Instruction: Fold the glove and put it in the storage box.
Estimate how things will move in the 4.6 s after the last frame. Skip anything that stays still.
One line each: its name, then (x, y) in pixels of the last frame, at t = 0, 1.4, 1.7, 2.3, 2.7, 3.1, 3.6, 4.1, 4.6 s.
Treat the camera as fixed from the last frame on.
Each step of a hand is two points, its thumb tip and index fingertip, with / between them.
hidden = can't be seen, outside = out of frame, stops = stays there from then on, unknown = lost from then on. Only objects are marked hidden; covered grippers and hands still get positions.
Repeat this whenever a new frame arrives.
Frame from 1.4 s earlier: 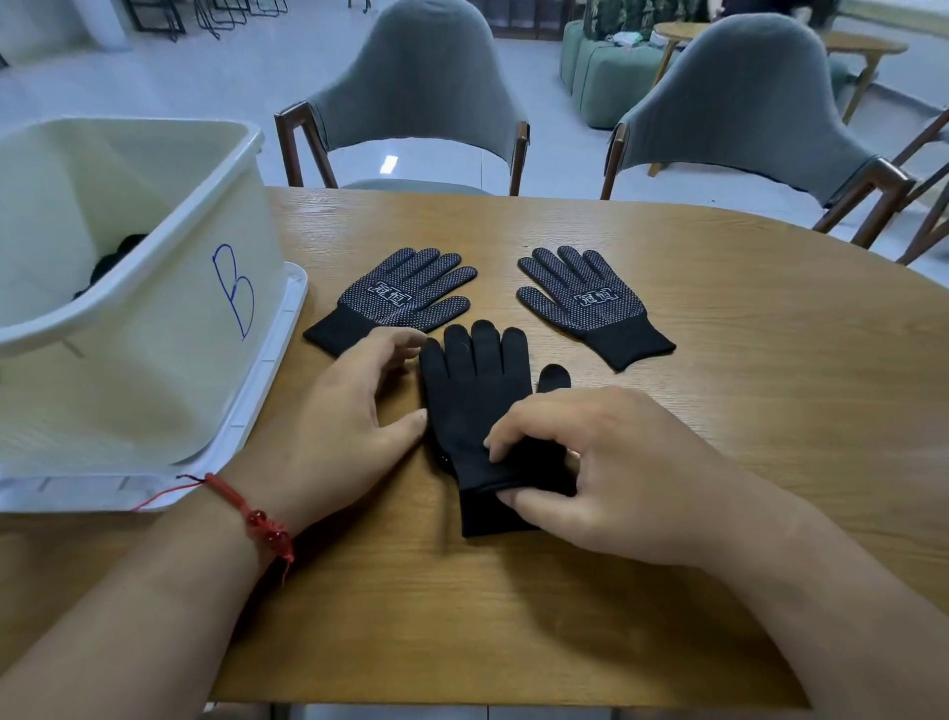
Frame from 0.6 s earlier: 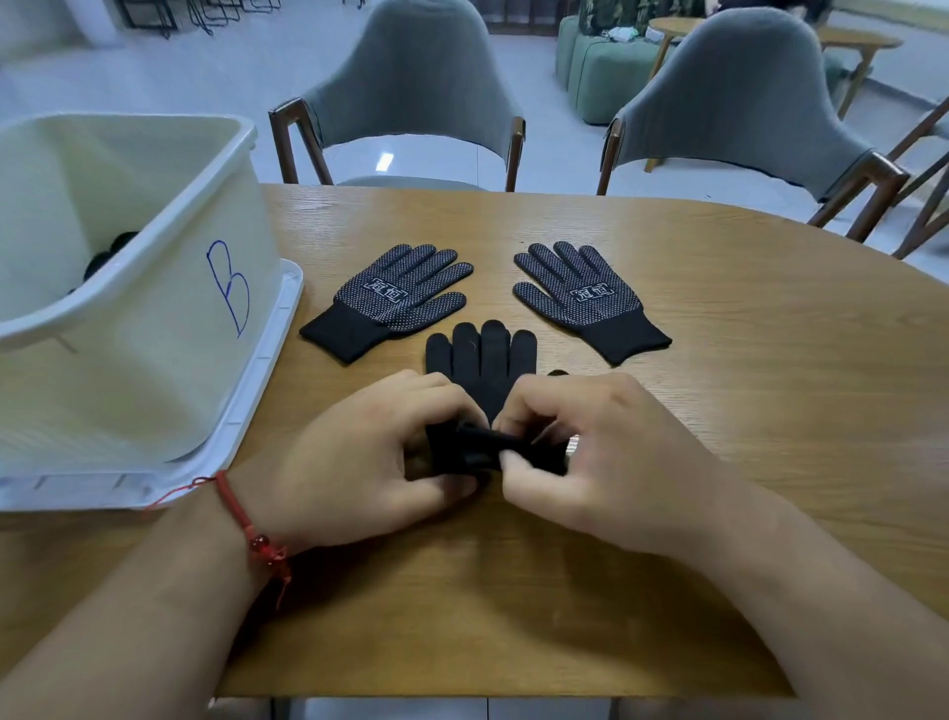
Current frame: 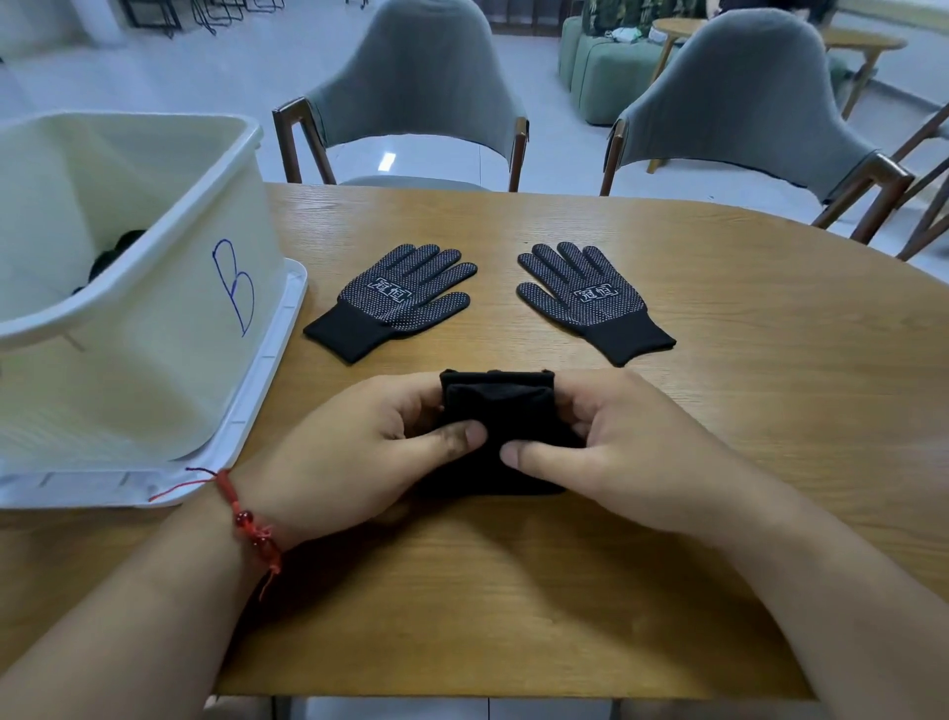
stacked pair of black gloves: (497, 438) (486, 430) (493, 425) (496, 402) (498, 401) (475, 375) (471, 390) (475, 372) (325, 277)
left hand: (487, 424)/(510, 396) (466, 415)/(466, 408) (496, 449)/(490, 429) (481, 392)/(479, 380) (497, 397)/(497, 369) (464, 374)/(474, 336) (423, 398)/(474, 376) (446, 371)/(462, 341) (317, 281)/(300, 219)
right hand: (512, 453)/(484, 412) (511, 432)/(488, 415) (511, 420)/(495, 416) (505, 413)/(505, 399) (527, 393)/(520, 380) (549, 373)/(508, 337) (560, 360)/(545, 363) (506, 352)/(527, 330) (396, 277)/(444, 199)

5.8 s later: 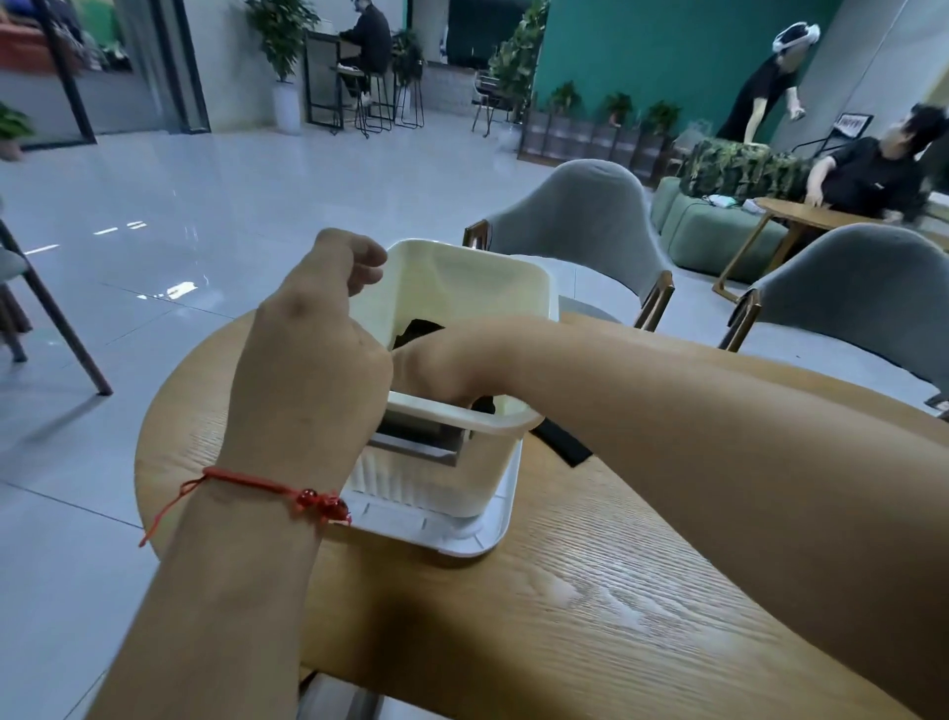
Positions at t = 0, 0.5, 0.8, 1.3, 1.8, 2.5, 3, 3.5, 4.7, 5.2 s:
black dotted glove: (564, 442) (564, 442) (564, 442) (564, 442) (608, 407) (642, 481) (691, 524) (709, 529) (706, 550) (720, 600)
black dotted glove: hidden hidden hidden hidden (797, 449) (764, 463) (804, 463) (775, 407) (725, 499) (718, 514)
left hand: (321, 330)/(372, 260) (333, 333)/(393, 280) (440, 322)/(485, 288) (680, 400)/(727, 370) (649, 456)/(645, 433) (688, 508)/(677, 498) (750, 566)/(723, 525) (764, 574)/(727, 510) (722, 556)/(689, 504) (733, 557)/(692, 475)
right hand: (420, 401)/(406, 414) (430, 390)/(433, 406) (464, 340)/(476, 336) (702, 372)/(692, 367) (768, 494)/(766, 455) (788, 500)/(821, 509) (842, 471)/(847, 447) (836, 363)/(793, 327) (780, 544)/(728, 522) (748, 565)/(710, 540)

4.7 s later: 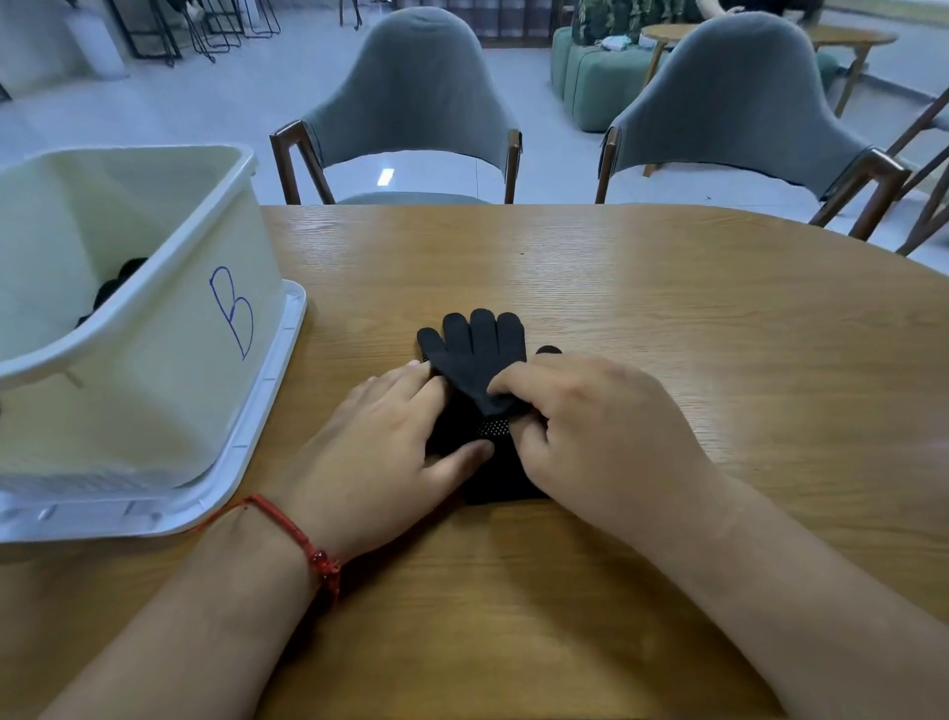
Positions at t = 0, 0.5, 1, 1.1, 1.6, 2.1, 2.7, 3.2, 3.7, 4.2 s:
black dotted glove: (492, 434) (488, 487) (487, 487) (487, 488) (479, 496) (479, 496) (473, 445) (501, 416) (500, 427) (494, 429)
black dotted glove: (482, 374) (480, 393) (480, 396) (480, 397) (482, 401) (481, 404) (480, 410) (498, 404) (499, 412) (494, 417)
left hand: (488, 439)/(474, 389) (485, 438)/(465, 357) (486, 441)/(457, 355) (481, 453)/(454, 347) (407, 393)/(439, 325) (411, 395)/(447, 340) (423, 420)/(473, 389) (497, 428)/(502, 432) (480, 400)/(486, 412) (470, 414)/(450, 399)
right hand: (534, 409)/(499, 398) (515, 440)/(487, 423) (510, 440)/(482, 448) (507, 440)/(474, 442) (503, 455)/(470, 441) (495, 461)/(482, 467) (501, 480)/(498, 476) (501, 403)/(504, 395) (503, 442)/(486, 390) (520, 426)/(507, 373)

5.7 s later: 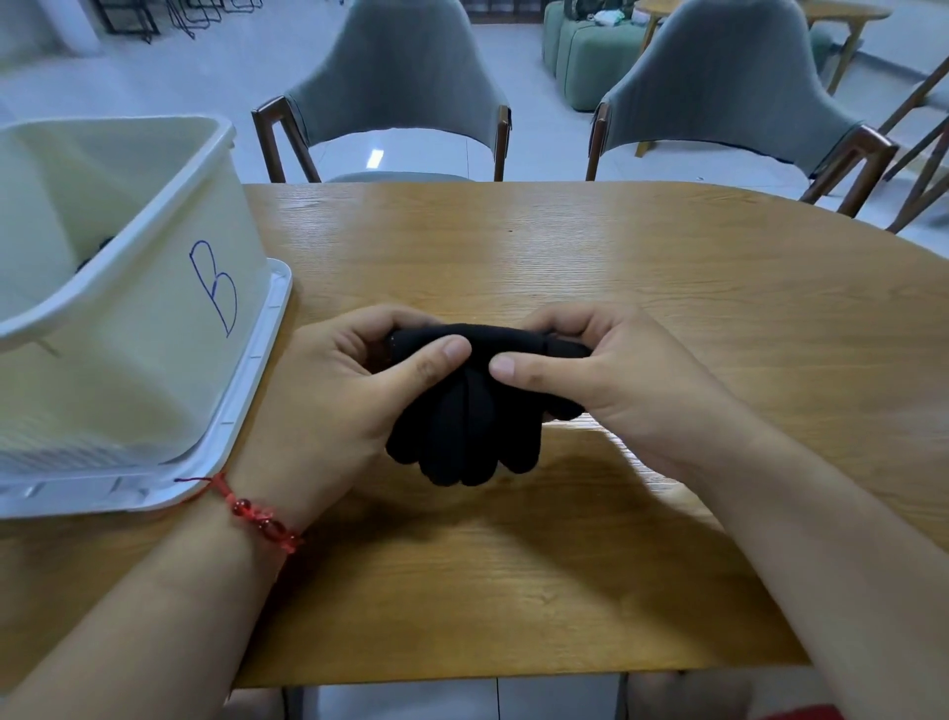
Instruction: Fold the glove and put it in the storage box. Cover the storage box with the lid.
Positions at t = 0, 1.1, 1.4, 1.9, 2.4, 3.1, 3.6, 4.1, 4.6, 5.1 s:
black dotted glove: (477, 389) (470, 367) (470, 374) (465, 366) (430, 307) outside (118, 212) (167, 277) (167, 277) hidden
black dotted glove: (477, 379) (470, 360) (470, 366) (468, 358) (435, 299) outside (115, 205) (166, 269) (166, 269) hidden
cream storage box marked B: (113, 294) (113, 294) (113, 294) (113, 294) (113, 294) (113, 294) (113, 294) (113, 294) (124, 279) (259, 122)
left hand: (455, 345)/(457, 340) (426, 359)/(454, 347) (389, 359)/(427, 374) (444, 366)/(399, 354) (396, 292)/(375, 252) outside outside outside outside (143, 212)/outside
right hand: (502, 369)/(507, 365) (539, 358)/(512, 321) (559, 367)/(515, 327) (550, 284)/(511, 338) (480, 296)/(547, 308) outside (135, 196)/(86, 219) (157, 165)/(98, 86) (222, 252)/(231, 256) (358, 222)/(358, 210)

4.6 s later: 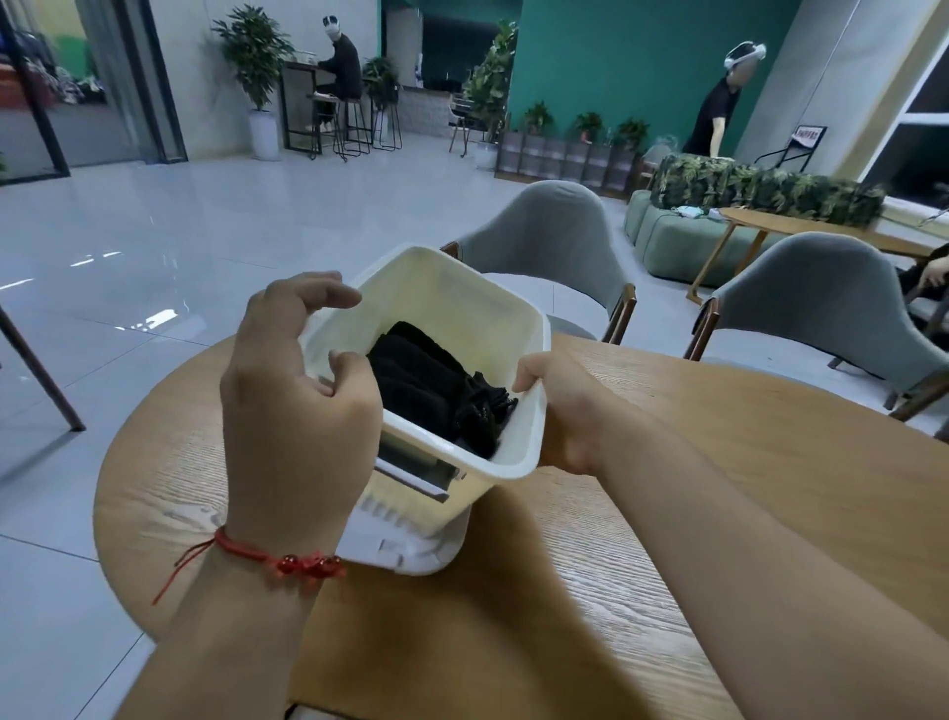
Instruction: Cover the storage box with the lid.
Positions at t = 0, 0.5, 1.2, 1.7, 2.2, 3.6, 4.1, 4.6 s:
cream storage box marked B: (427, 393) (608, 343) (684, 410) (697, 434) stops
white plastic lid: (400, 542) (400, 542) (400, 542) (409, 463) (401, 380) outside (911, 346) (716, 353)
left hand: (336, 355)/(344, 296) (548, 389)/(483, 305) (573, 381)/(521, 348) (497, 495)/(459, 479) (406, 419)/(403, 412) (607, 289)/(582, 237) (608, 286)/(594, 272) (549, 343)/(544, 337)
right hand: (514, 396)/(493, 391) (622, 402)/(627, 395) (664, 449)/(666, 433) (595, 479)/(604, 464) (551, 428)/(545, 392) outside/(946, 308) outside/(899, 330) (758, 343)/(745, 331)

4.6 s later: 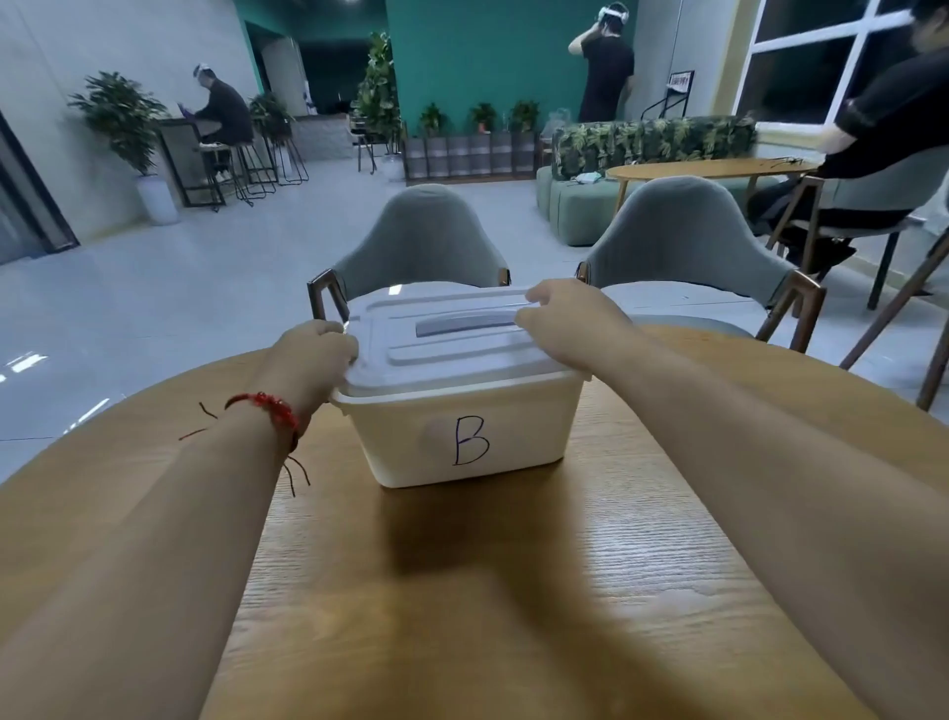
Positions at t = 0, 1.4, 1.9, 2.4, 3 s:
cream storage box marked B: (467, 416) (467, 416) (467, 416) (461, 425) (460, 472)
white plastic lid: (457, 337) (461, 348) (464, 358) (463, 352) (459, 382)
left hand: (340, 362)/(350, 354) (359, 366)/(365, 346) (462, 338)/(445, 308) (468, 335)/(441, 307) (523, 380)/(515, 337)
right hand: (531, 311)/(532, 300) (379, 342)/(399, 314) (452, 318)/(447, 296) (551, 332)/(572, 350) (514, 314)/(529, 313)

